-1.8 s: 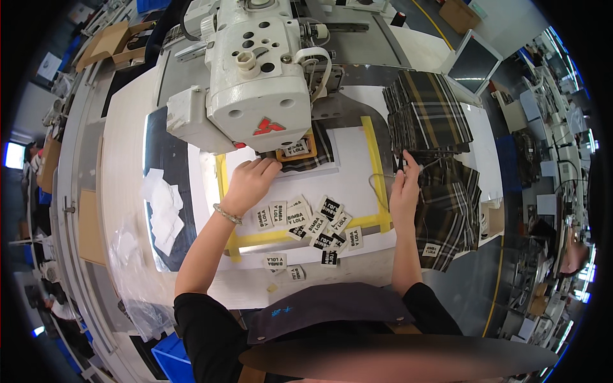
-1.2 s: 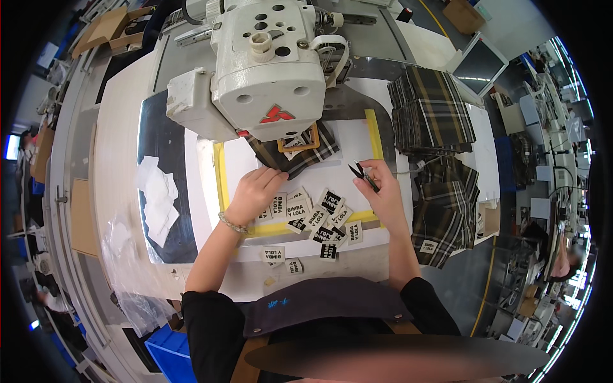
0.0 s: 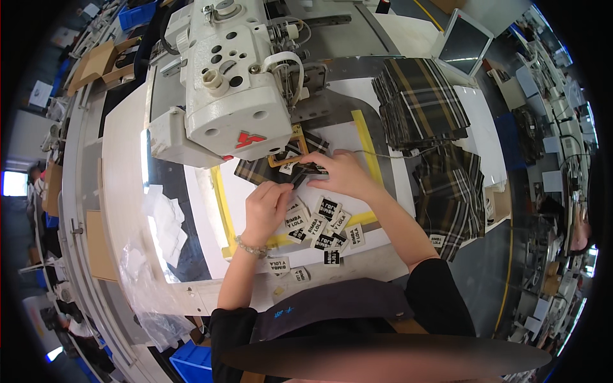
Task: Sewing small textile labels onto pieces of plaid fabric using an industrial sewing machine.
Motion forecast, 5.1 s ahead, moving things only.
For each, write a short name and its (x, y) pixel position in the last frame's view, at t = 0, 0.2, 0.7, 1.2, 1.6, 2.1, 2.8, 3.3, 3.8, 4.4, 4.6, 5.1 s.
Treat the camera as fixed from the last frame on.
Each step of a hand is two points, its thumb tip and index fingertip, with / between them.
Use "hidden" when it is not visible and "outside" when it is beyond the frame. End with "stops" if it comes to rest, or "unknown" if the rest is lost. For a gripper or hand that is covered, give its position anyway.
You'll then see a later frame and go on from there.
plaid fabric piece with label: (280, 165) (277, 164) (316, 202) (315, 233) (322, 253) (320, 255) (278, 252) (297, 251) (288, 214) (286, 210) stops
green-handled thread snips: (312, 168) (315, 163) (359, 241) (388, 213) (314, 189) (318, 183) (323, 176) (343, 178) stops
left hand: (286, 192)/(288, 189) (281, 191)/(283, 189) (310, 228)/(306, 222) (314, 276)/(320, 267) (333, 292)/(338, 290) (332, 290)/(331, 296) (214, 238)/(226, 232) (263, 293)/(259, 290) (246, 247)/(258, 243) (263, 248)/(240, 219) stops
right hand: (309, 181)/(308, 164) (313, 169)/(310, 161) (358, 232)/(348, 227) (360, 229)/(368, 202) (331, 183)/(323, 176) (313, 188)/(312, 189) (319, 184)/(325, 173) (308, 202)/(298, 258) (320, 232)/(297, 219) (336, 236)/(314, 209) (329, 224)/(310, 201) (324, 222)/(311, 199)

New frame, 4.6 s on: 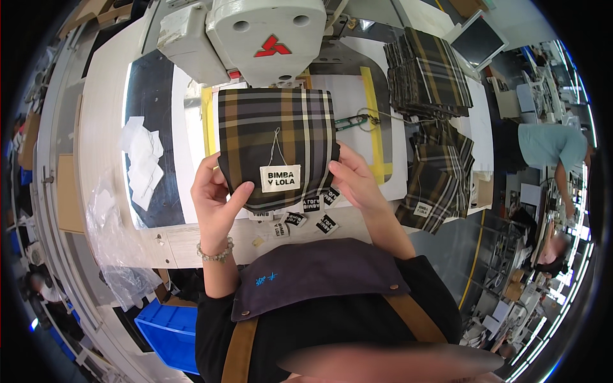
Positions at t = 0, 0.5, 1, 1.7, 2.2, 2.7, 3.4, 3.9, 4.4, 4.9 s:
plaid fabric piece with label: (278, 148) (277, 150) (389, 164) (435, 192) stops
small black textile label: (326, 224) (326, 224) (326, 224) (326, 224) (320, 225) (321, 227) (302, 233) hidden hidden hidden
left hand: (250, 185)/(229, 151) (250, 183)/(231, 154) (269, 201)/(264, 180) (285, 218)/(278, 198) (280, 226)/(262, 206) (280, 230)/(258, 213) (285, 227)/(298, 213) (271, 189)/(267, 168) (280, 192)/(281, 177) (306, 181)/(311, 169)
right hand: (329, 167)/(311, 141) (322, 165)/(312, 139) (418, 174)/(424, 152) (442, 200)/(448, 192) (314, 231)/(314, 214) (324, 226)/(317, 221) (305, 233)/(294, 227) (340, 166)/(342, 149) (345, 164)/(345, 153) (322, 186)/(319, 180)

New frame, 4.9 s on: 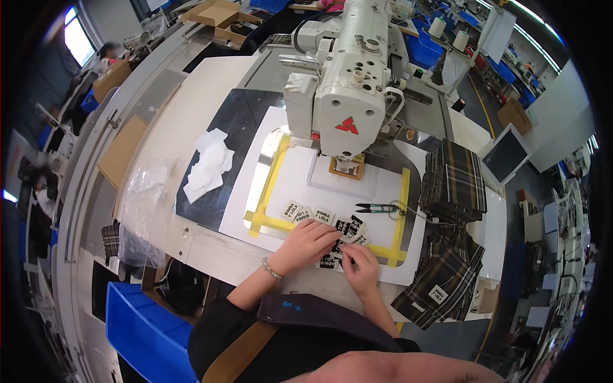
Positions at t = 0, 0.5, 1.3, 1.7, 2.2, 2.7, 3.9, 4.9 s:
white backing sheet: hidden hidden hidden hidden hidden (195, 189) (328, 245) (337, 239)
left hand: (332, 244)/(339, 234) (342, 239)/(347, 233) (337, 240)/(343, 233) (338, 235)/(342, 228) (225, 203)/(220, 193) (199, 193)/(192, 185) (325, 241)/(327, 219) (329, 228)/(336, 217)
right hand: (343, 254)/(342, 247) (344, 255)/(342, 249) (342, 254)/(340, 249) (348, 249)/(345, 244) (344, 241)/(341, 235) (347, 242)/(344, 236) (339, 248)/(340, 244) (349, 240)/(347, 242)

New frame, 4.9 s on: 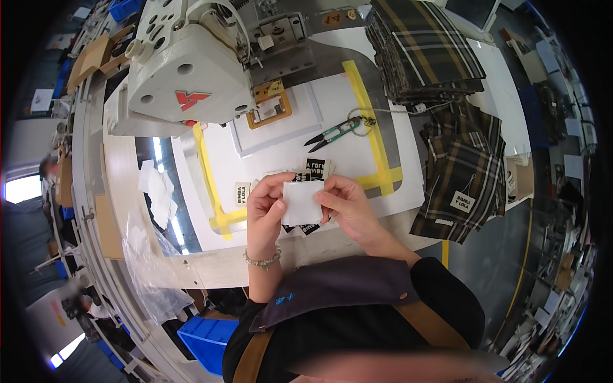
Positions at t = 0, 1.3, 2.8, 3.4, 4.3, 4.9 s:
white backing sheet: (303, 202) (303, 192) (177, 201) (283, 215) (288, 180) (280, 134)
left hand: (282, 202)/(289, 176) (291, 204)/(296, 192) (169, 205)/(171, 208) (280, 220)/(272, 218) (280, 187)/(278, 173) (269, 146)/(272, 142)
right hand: (318, 194)/(319, 196) (324, 191)/(317, 184) (315, 203)/(311, 205) (302, 217)/(301, 200) (300, 183)/(297, 177) (288, 136)/(284, 131)

